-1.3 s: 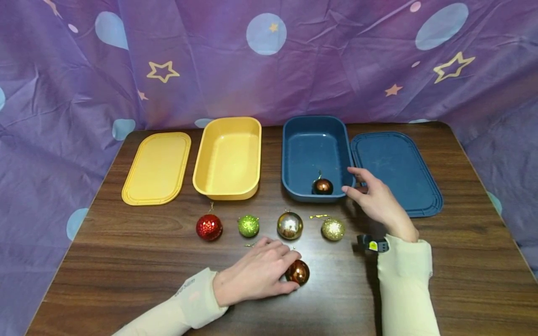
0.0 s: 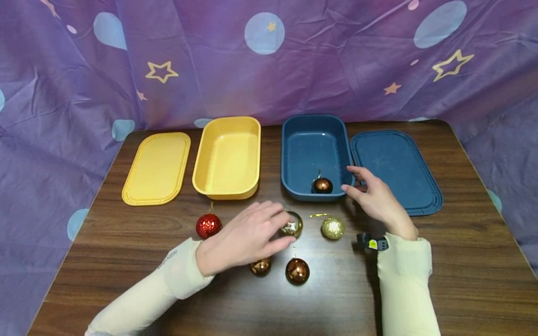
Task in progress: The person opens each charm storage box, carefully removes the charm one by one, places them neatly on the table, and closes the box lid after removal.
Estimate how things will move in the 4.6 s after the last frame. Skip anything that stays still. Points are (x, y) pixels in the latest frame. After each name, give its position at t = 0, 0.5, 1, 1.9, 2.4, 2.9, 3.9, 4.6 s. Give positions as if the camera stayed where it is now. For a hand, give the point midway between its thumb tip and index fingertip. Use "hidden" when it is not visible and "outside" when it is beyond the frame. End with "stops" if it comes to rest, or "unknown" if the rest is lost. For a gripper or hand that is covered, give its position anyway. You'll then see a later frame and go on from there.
shiny brown ball ornament: (322, 186) (322, 186) (322, 186) (324, 186) (323, 185) (324, 185) (319, 175) (313, 173)
left hand: (300, 230) (312, 196) (327, 183) (332, 183) (330, 187) (331, 185) (326, 175) (321, 175)

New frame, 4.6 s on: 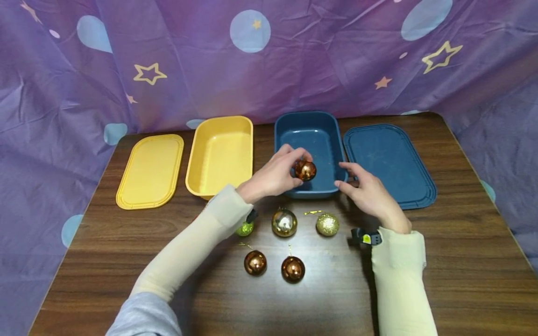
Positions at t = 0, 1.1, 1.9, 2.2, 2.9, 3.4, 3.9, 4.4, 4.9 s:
shiny brown ball ornament: (305, 171) (280, 176) (249, 196) (238, 207) (227, 228) (221, 244) (222, 260) (215, 272) (216, 269)
left hand: (314, 172) (290, 179) (261, 200) (250, 209) (238, 230) (230, 244) (231, 259) (224, 271) (225, 268)

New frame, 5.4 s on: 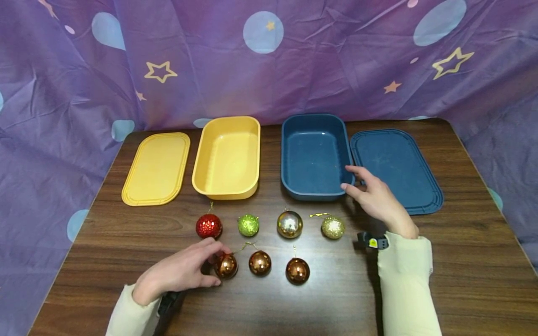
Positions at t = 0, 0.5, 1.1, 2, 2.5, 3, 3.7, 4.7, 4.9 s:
left hand: (235, 266) (236, 262) (231, 254) (269, 190) (286, 171) (292, 168) stops
right hand: (349, 174) (350, 174) (349, 174) (350, 173) (350, 174) (351, 174) (427, 182) (441, 203) (439, 206)

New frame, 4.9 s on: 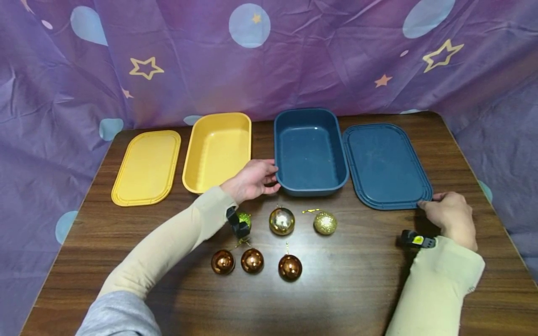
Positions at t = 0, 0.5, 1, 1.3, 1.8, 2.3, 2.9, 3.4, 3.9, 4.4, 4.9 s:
blue box lid: (388, 166) (388, 166) (389, 167) (392, 162) (398, 155) (397, 150) (396, 141) (389, 133) (382, 130) (377, 128) (366, 128)
right hand: (430, 200) (432, 210) (431, 198) (432, 185) (429, 176) (422, 171) (419, 166) (413, 163) (405, 162) (399, 160) (383, 162)

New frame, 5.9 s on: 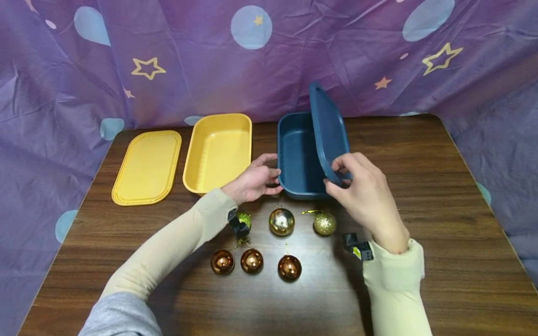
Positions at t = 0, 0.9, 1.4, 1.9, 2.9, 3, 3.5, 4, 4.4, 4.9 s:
blue box lid: (330, 136) (316, 151) stops
left hand: (287, 163) (287, 164) (287, 164) (287, 161) (290, 167) (290, 167) (290, 169) (279, 161) (225, 150) (147, 151)
right hand: (337, 176) (308, 190) (303, 193) (301, 195) (330, 181) (331, 181) (331, 182) (328, 182) (324, 182) (284, 177)

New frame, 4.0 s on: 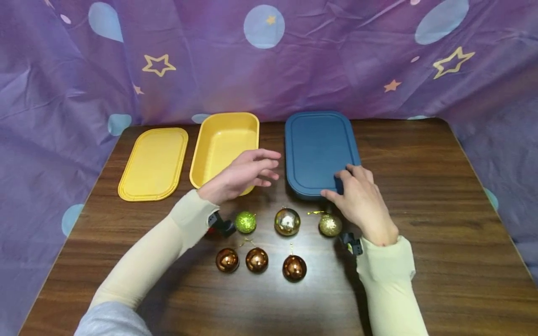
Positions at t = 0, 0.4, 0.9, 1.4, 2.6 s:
left hand: (287, 161) (234, 148) (156, 148) (127, 179) (133, 188)
right hand: (336, 183) (332, 183) (292, 177) (266, 170) (261, 177)

